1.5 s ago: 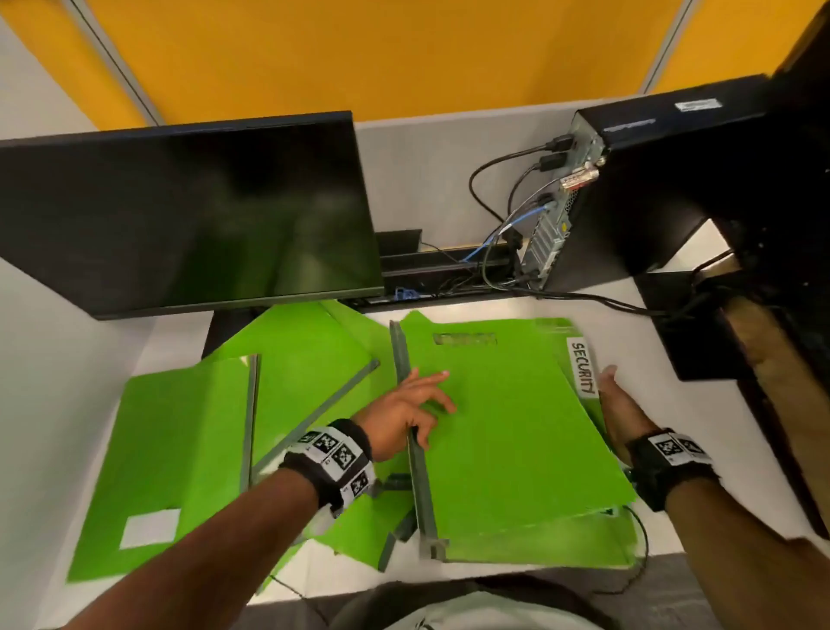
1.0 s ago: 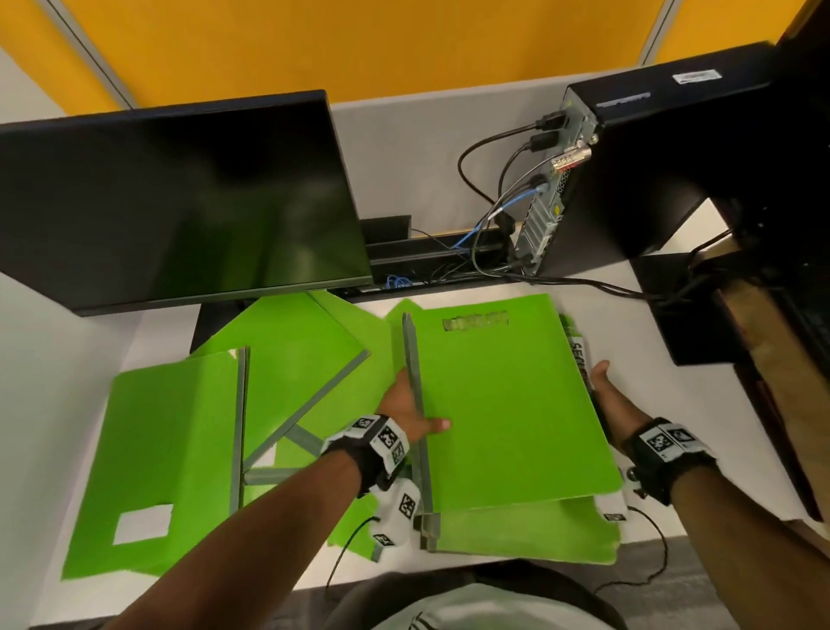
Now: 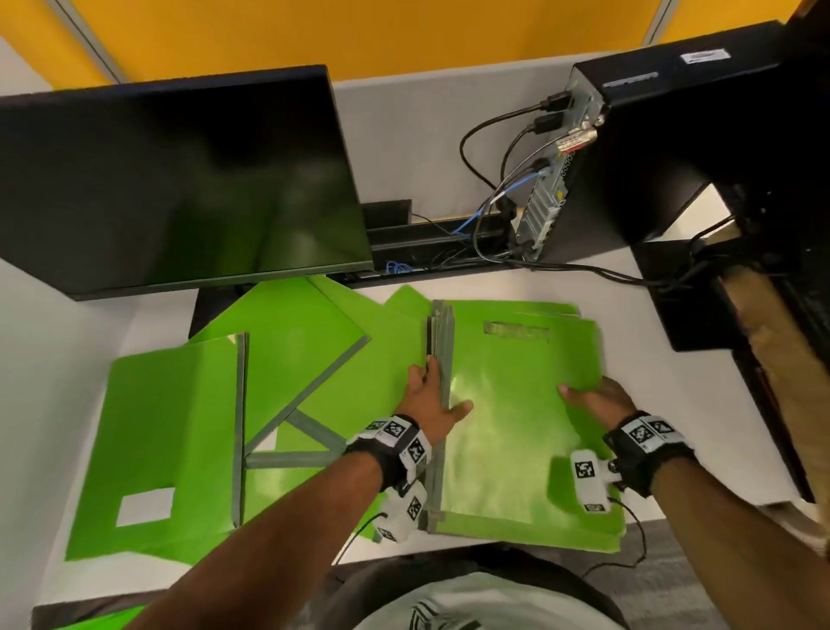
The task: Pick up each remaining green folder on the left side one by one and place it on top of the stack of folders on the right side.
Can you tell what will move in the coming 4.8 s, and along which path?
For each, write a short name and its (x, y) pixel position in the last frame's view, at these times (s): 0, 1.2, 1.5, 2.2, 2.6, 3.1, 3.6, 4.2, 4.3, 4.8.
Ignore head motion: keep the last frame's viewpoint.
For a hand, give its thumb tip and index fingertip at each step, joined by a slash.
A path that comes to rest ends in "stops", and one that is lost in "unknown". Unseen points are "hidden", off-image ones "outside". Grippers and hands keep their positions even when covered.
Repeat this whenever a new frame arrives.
green folder with torn label mark: (521, 422) (560, 409) (560, 409) (560, 409) (560, 409) (560, 409) (560, 409) hidden hidden hidden
green folder with white label: (166, 442) (238, 421) (279, 390) (316, 378) (336, 364) (338, 381) (509, 332) (556, 403) (549, 402) (553, 408)
left hand: (470, 402)/(430, 358) (330, 446)/(321, 407) (339, 435)/(371, 390) (282, 437)/(249, 433) (307, 405)/(244, 423) (259, 390)/(239, 354) (423, 276)/(444, 241) (483, 314)/(467, 278) (466, 317)/(435, 288) (491, 356)/(446, 331)
right hand: (553, 386)/(568, 386) (588, 376)/(603, 375) (591, 380)/(603, 378) (586, 378)/(603, 379) (586, 379)/(602, 377) (588, 381)/(599, 377) (582, 384)/(593, 378) (569, 387)/(599, 375) (572, 380)/(598, 372) (586, 363)/(585, 369)

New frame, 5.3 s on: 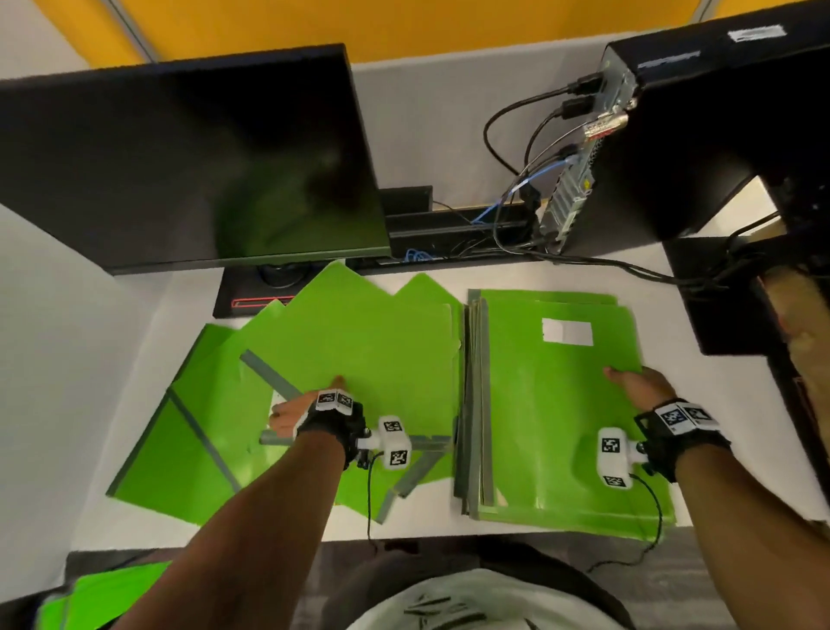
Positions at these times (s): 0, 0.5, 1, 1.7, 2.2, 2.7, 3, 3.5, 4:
bunch of plain green folders: (350, 344) (345, 355) (341, 372) (342, 378) (328, 370) (281, 392) (311, 394) (321, 392) (331, 380)
left hand: (354, 386)/(301, 386) (377, 413)/(360, 398) (389, 416)/(374, 424) (370, 423)/(347, 409) (294, 383)/(269, 402) (254, 425)/(235, 441) (325, 439)/(305, 435) (379, 416)/(353, 434) (341, 393)/(333, 386)
right hand: (604, 370)/(616, 377) (603, 370)/(617, 378) (602, 370)/(616, 378) (609, 357)/(636, 370) (611, 366)/(638, 378) (603, 361)/(632, 370) (602, 361)/(626, 375) (602, 367)/(621, 379) (602, 370)/(618, 377)

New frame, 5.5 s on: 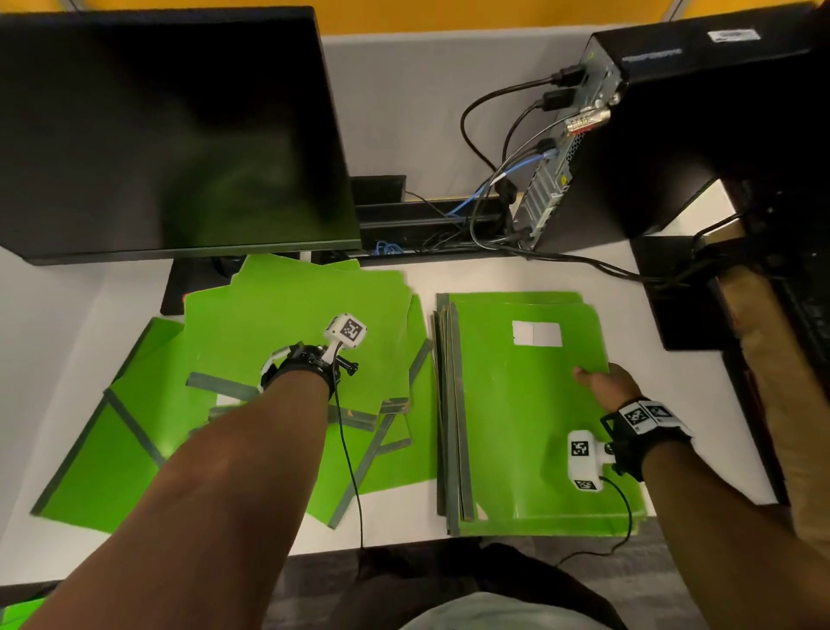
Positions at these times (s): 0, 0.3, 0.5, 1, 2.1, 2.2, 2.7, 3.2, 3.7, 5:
bunch of plain green folders: (296, 340) (293, 344) (291, 346) (287, 353) (254, 362) (250, 363) (301, 385) (475, 383) (538, 418) (538, 410)
small bunch of plain green folders: (344, 468) (344, 468) (344, 468) (344, 468) (344, 468) (344, 468) (344, 468) (344, 468) (344, 468) (334, 389)

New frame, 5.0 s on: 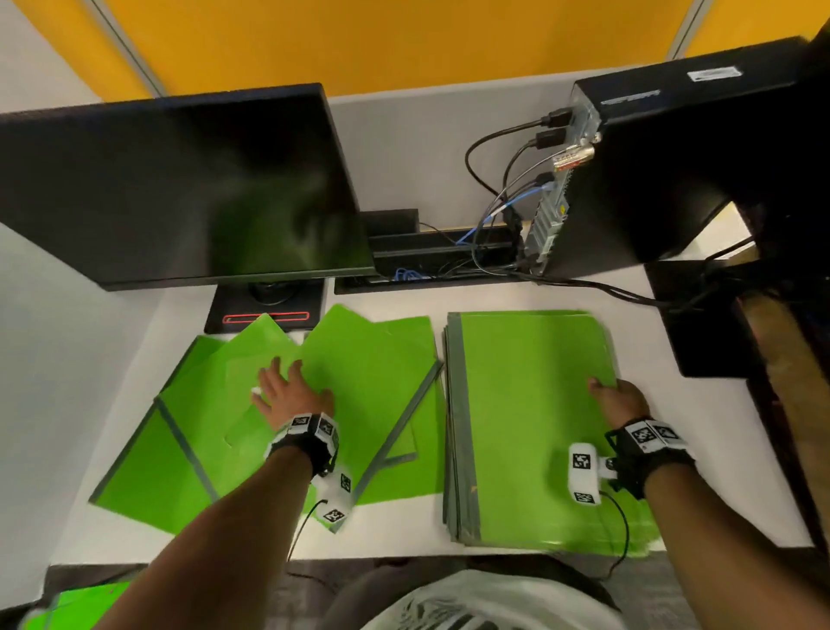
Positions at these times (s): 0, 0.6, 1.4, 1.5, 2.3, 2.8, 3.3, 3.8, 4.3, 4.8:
small bunch of plain green folders: (344, 403) (319, 411) (329, 398) (328, 400) (327, 391) (399, 404) (492, 405) (530, 423) stops
plain green folder: (418, 468) (418, 468) (418, 468) (418, 468) (418, 468) (418, 468) (418, 468) (418, 468) (365, 416) (317, 381)
left hand: (326, 392)/(296, 364) (242, 423)/(202, 429) (294, 432)/(277, 430) (300, 426)/(291, 437) (294, 423)/(270, 437) (320, 367)/(313, 357) (436, 370)/(413, 341) (432, 385)/(427, 375) (329, 413)/(295, 417) (261, 402)/(255, 386)
right hand: (591, 381)/(595, 392) (591, 385)/(605, 394) (587, 386)/(598, 392) (587, 385)/(599, 392) (586, 387)/(595, 391) (586, 385)/(595, 390) (586, 377)/(596, 381) (589, 386)/(598, 382) (577, 378)/(583, 378) (574, 378)/(581, 375)

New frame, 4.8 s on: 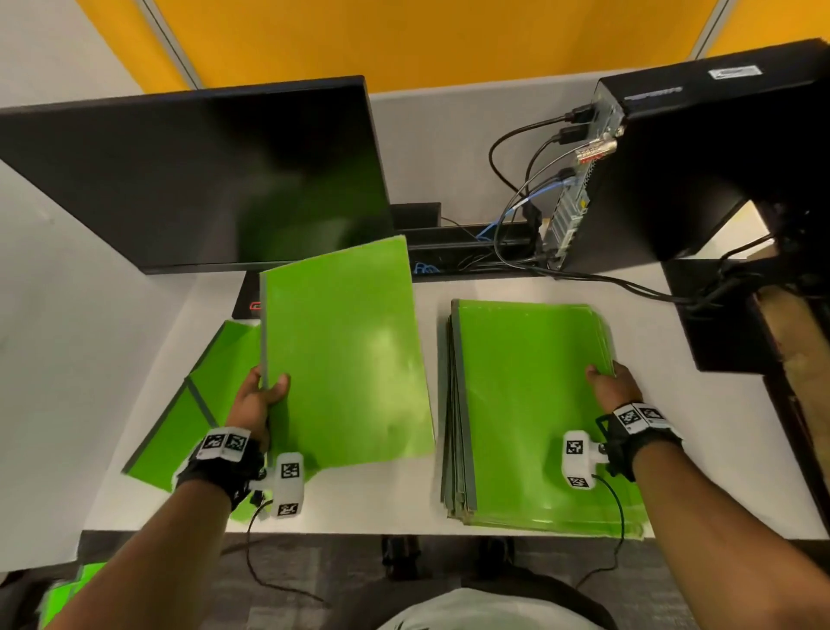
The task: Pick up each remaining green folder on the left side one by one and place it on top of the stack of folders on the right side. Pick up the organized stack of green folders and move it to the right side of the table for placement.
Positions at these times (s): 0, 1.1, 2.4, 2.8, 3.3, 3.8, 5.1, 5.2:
plain green folder: (346, 357) (427, 390) (427, 390) (427, 390) (427, 390) hidden hidden hidden
pair of plain green folders: (201, 409) (253, 402) (262, 411) (242, 412) (233, 352) (390, 399) hidden hidden
stack of green folders: (538, 416) (453, 400) (426, 400) (425, 400) (425, 400) (417, 406) (466, 342) (481, 312)
left hand: (289, 381)/(283, 366) (277, 435)/(231, 455) (224, 405)/(203, 421) (194, 425)/(187, 407) (170, 381)/(141, 320) (339, 402)/(317, 353) (401, 308)/(367, 291) (412, 306)/(369, 268)
right hand: (590, 369)/(597, 368) (498, 361)/(511, 364) (466, 360)/(479, 363) (467, 361)/(481, 364) (465, 361)/(484, 364) (477, 344)/(494, 356) (501, 336)/(525, 311) (530, 324)/(555, 288)

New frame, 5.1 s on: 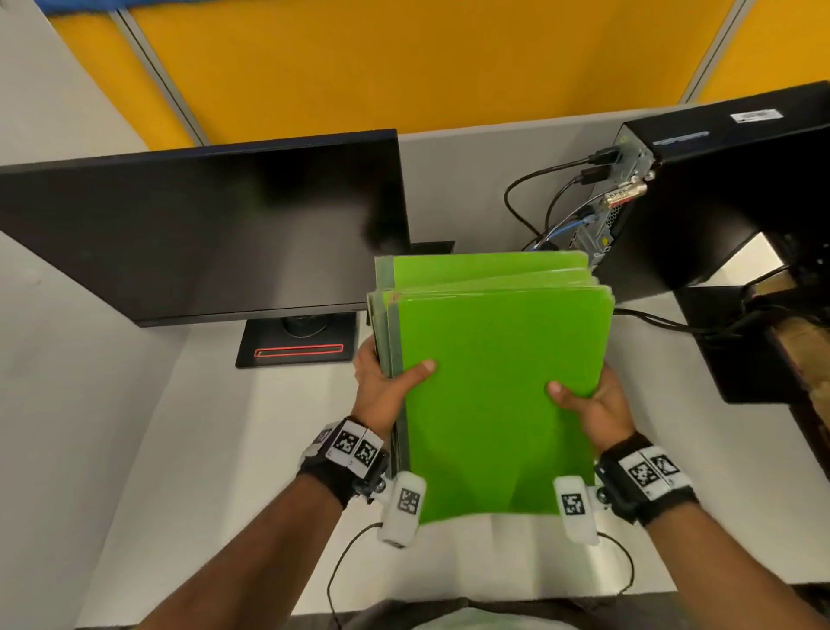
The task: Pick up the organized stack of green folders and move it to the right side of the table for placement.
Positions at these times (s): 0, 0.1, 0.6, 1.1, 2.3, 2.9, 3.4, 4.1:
stack of green folders: (493, 387) (509, 357) (523, 377) (530, 378) (526, 383) (665, 487) (661, 493) (653, 476)
left hand: (436, 364)/(391, 342) (448, 362)/(395, 320) (467, 398)/(403, 300) (464, 379)/(458, 320) (480, 393)/(439, 325) (614, 421)/(594, 410) (629, 411)/(569, 405) (609, 407)/(568, 402)
right hand: (537, 386)/(556, 355) (568, 373)/(589, 332) (591, 405)/(600, 357) (606, 384)/(596, 342) (598, 367)/(610, 335) (705, 376)/(718, 384) (690, 391)/(701, 398) (704, 414)/(723, 424)

